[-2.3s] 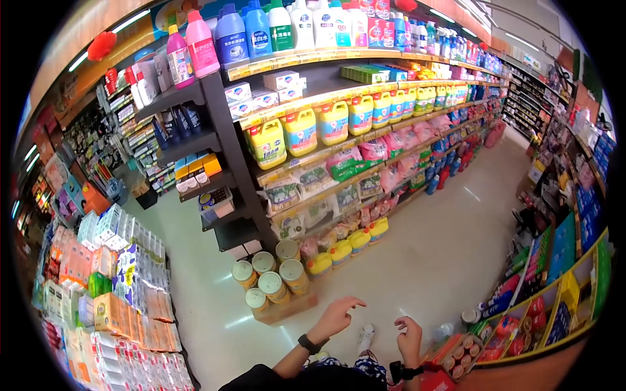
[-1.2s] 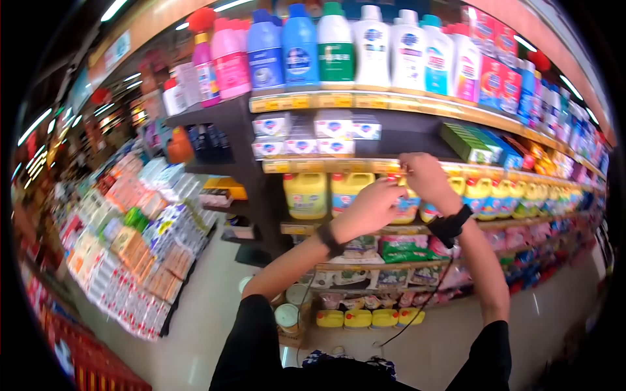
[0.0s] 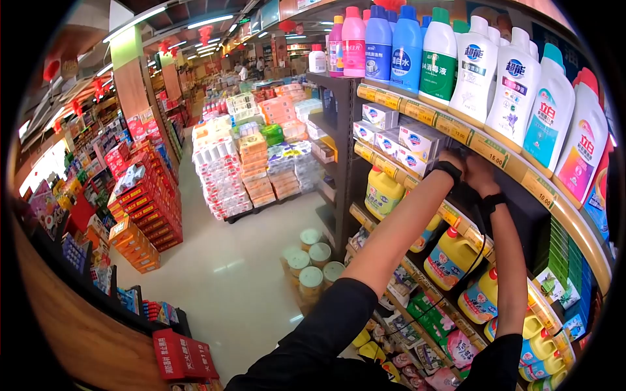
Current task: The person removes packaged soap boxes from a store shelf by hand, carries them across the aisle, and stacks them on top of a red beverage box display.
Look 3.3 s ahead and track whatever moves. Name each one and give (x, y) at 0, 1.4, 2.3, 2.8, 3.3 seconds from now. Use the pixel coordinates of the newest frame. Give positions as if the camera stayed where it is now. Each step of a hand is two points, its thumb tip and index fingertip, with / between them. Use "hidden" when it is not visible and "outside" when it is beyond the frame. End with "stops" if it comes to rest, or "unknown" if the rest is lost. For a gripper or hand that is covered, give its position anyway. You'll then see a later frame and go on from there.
white and green soap box: hidden (256, 267) (179, 216) (159, 197) (142, 191)
left hand: (461, 173)/(462, 158) (256, 280)/(253, 265) (178, 222)/(178, 220) (158, 202)/(158, 198) (141, 195)/(140, 192)
right hand: (463, 169)/(465, 153) (262, 267)/(260, 260) (185, 213)/(181, 210) (164, 197)/(162, 195) (146, 189)/(143, 186)

